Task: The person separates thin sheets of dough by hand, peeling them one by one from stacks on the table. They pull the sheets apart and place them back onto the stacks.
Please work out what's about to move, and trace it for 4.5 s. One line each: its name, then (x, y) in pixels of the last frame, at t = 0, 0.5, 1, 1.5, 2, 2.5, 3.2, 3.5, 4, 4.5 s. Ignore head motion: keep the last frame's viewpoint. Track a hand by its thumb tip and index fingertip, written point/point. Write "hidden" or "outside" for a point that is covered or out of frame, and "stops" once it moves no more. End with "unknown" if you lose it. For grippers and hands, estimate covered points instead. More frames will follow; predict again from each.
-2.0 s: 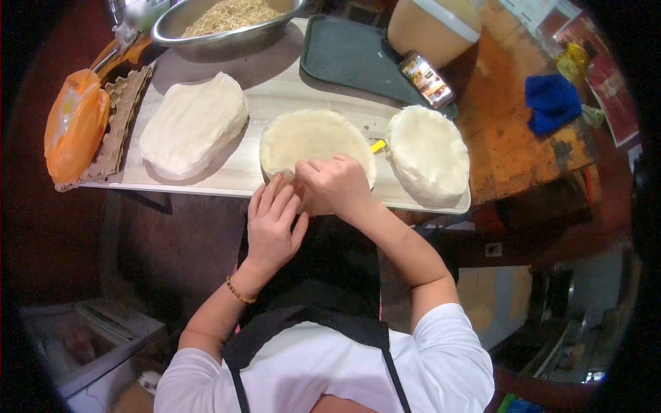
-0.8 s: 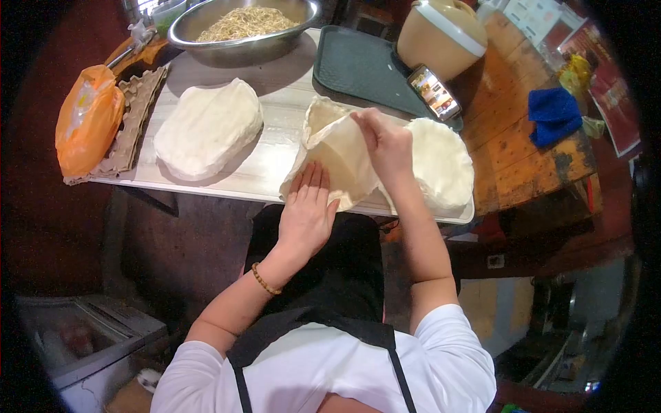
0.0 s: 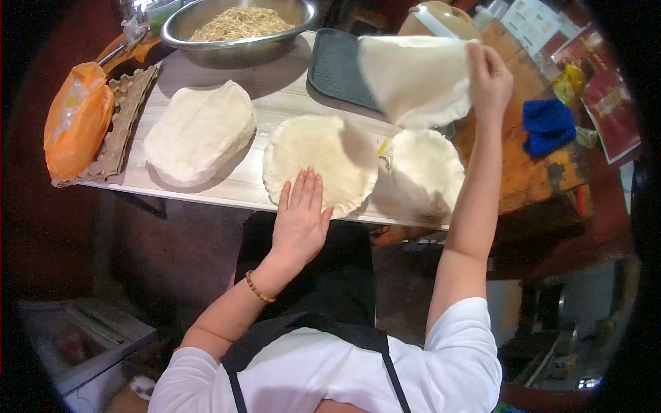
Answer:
thin round dough sheet: (418, 78) (431, 169) stops
left hand: (328, 205)/(317, 173) (277, 179)/(294, 178) (301, 205)/(302, 199) (301, 204)/(304, 203) (282, 205)/(288, 210) (304, 224)/(302, 221) (297, 219)/(295, 217) (297, 207)/(285, 198) (286, 205)/(278, 199) (289, 200)/(279, 198)
right hand: (470, 43)/(469, 46) (333, 161)/(327, 155) (315, 212)/(314, 199) (319, 204)/(319, 197) (319, 221)/(321, 208) (313, 222)/(315, 214) (321, 200)/(325, 197) (304, 206)/(305, 196) (309, 192)/(313, 188) (321, 189)/(326, 184)

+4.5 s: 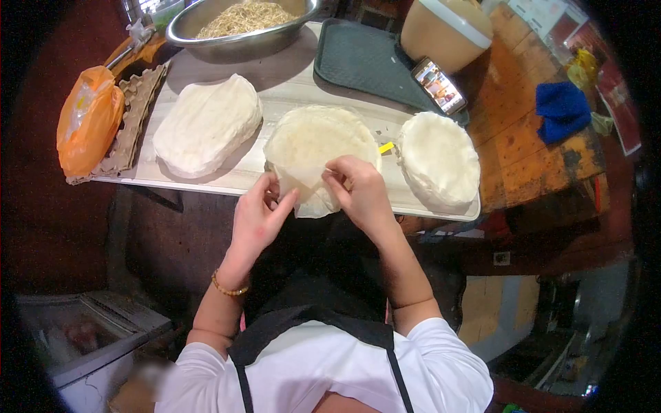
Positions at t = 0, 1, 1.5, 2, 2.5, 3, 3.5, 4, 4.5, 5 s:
thin round dough sheet: (318, 155) (323, 173) (312, 180) (297, 193) (294, 188) (287, 191) (295, 192) (304, 199) (304, 197) (298, 198)
left hand: (293, 188)/(283, 187) (283, 175)/(278, 166) (263, 170)/(262, 148) (263, 171)/(254, 137) (263, 179)/(262, 153) (262, 165)/(263, 150) (267, 164)/(269, 160) (263, 152)/(265, 166) (258, 153)/(257, 162) (265, 167)/(262, 159)
right hand: (325, 176)/(330, 171) (299, 171)/(302, 161) (330, 147)/(334, 143) (281, 171)/(286, 167) (295, 171)/(301, 165) (291, 160)/(294, 155) (285, 154)/(301, 151) (306, 149)/(309, 153) (312, 148)/(320, 145) (295, 156)/(295, 146)

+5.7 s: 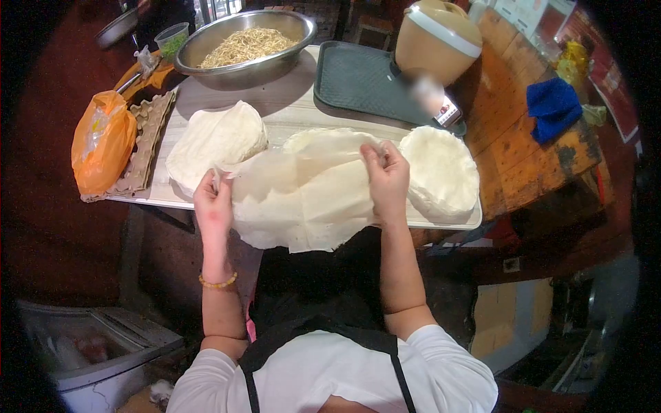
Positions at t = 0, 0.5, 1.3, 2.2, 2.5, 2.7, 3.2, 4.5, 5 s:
thin round dough sheet: (333, 184) (361, 174) (443, 158) (456, 165) (456, 165) (456, 165) hidden hidden hidden
thin round dough sheet: (260, 201) (252, 181) (241, 190) (320, 226) (350, 222) (389, 189) (438, 168) stops
thin round dough sheet: (338, 162) (338, 162) (338, 162) (338, 162) (338, 162) (338, 162) (338, 162) (338, 162) (331, 175)
left hand: (228, 169)/(233, 169) (209, 164)/(214, 159) (208, 167)/(213, 165) (331, 218)/(334, 208) (306, 176)/(305, 170) (286, 164)/(285, 161) (242, 169)/(244, 168) (283, 214)/(286, 213) (306, 217)/(314, 222)
right hand: (362, 144)/(361, 150) (411, 137)/(409, 142) (479, 130)/(475, 126) (373, 224)/(371, 166) (374, 225)/(361, 191) (391, 185)/(382, 157) (464, 167)/(468, 155) (427, 166)/(437, 147) (333, 217)/(333, 212)

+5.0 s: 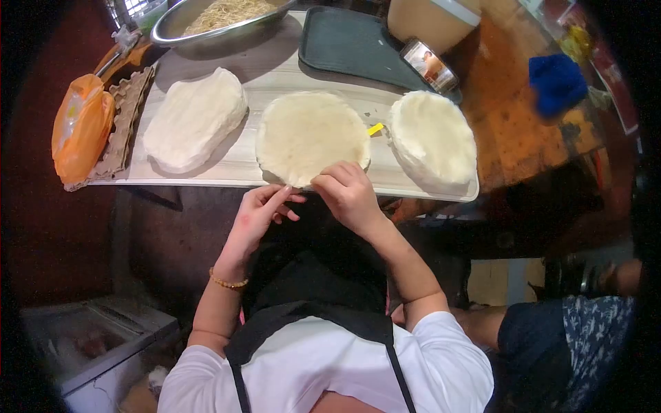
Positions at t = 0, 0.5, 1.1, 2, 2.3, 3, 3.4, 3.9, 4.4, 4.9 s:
thin round dough sheet: (313, 137) (318, 152) (313, 150) (313, 147) (314, 147) (314, 146) (316, 140) (315, 141) (320, 145) (326, 137)
left hand: (288, 186)/(297, 191) (296, 198)/(299, 203) (301, 203)/(303, 197) (302, 201)/(303, 199) (303, 202)/(304, 206) (302, 194)/(306, 192) (302, 196)/(307, 197) (299, 202)/(298, 205) (322, 217)/(318, 196) (326, 215)/(321, 181)
right hand: (318, 185)/(318, 179) (327, 207)/(327, 196) (314, 202)/(315, 188) (315, 200)/(313, 191) (316, 189)/(316, 182) (317, 176)/(314, 168) (333, 148)/(337, 143) (335, 143)/(340, 141) (316, 176)/(318, 168) (341, 89)/(353, 88)

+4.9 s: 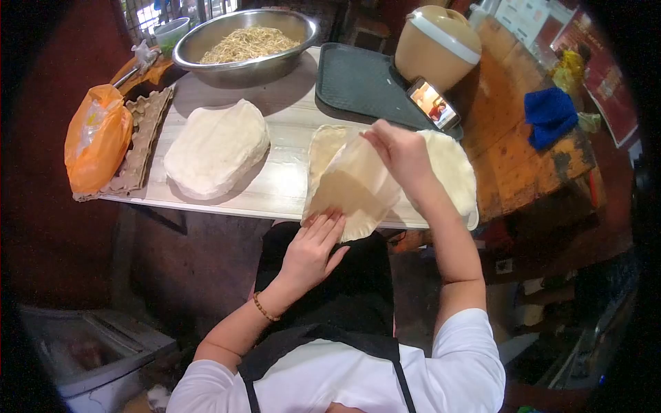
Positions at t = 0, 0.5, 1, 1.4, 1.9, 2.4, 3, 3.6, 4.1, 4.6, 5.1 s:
thin round dough sheet: (353, 178) (380, 114) (424, 54) (385, 74) (333, 192) (341, 192) (315, 228) (364, 140) (332, 186) stops
left hand: (344, 246)/(342, 216) (345, 245)/(343, 213) (342, 233)/(342, 210) (326, 172)/(342, 170) (286, 198)/(293, 194) (305, 217)/(314, 215) (267, 192)/(289, 194) (293, 151)/(301, 131) (329, 237)/(331, 230) (341, 238)/(341, 232) (335, 236)/(334, 237)
right hand: (364, 133)/(374, 132) (417, 65)/(432, 78) (450, 12)/(460, 15) (400, 33)/(412, 29) (382, 228)/(368, 220) (361, 222)/(353, 205) (332, 261)/(322, 257) (403, 194)/(390, 184) (371, 216)/(356, 204) (356, 232)/(351, 223) (349, 233)/(344, 224)

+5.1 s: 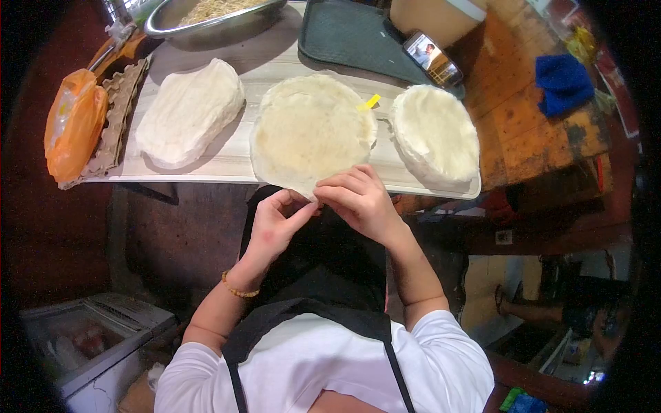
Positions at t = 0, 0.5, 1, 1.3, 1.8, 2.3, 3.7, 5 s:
thin round dough sheet: (310, 142) (309, 140) (292, 174) (308, 127) (304, 151) (315, 148) (325, 148) (323, 147)
left hand: (314, 202)/(313, 203) (310, 205)/(309, 202) (243, 162)/(256, 149) (254, 147)/(258, 120) (269, 183)/(283, 179) (264, 182)/(277, 178) (288, 192)/(294, 188) (297, 185)/(298, 185)
right hand: (330, 199)/(322, 188) (323, 200)/(313, 187) (329, 215)/(317, 213) (360, 176)/(347, 170) (313, 203)/(309, 179) (330, 202)/(328, 192) (300, 199)/(303, 184) (307, 190)/(308, 179)

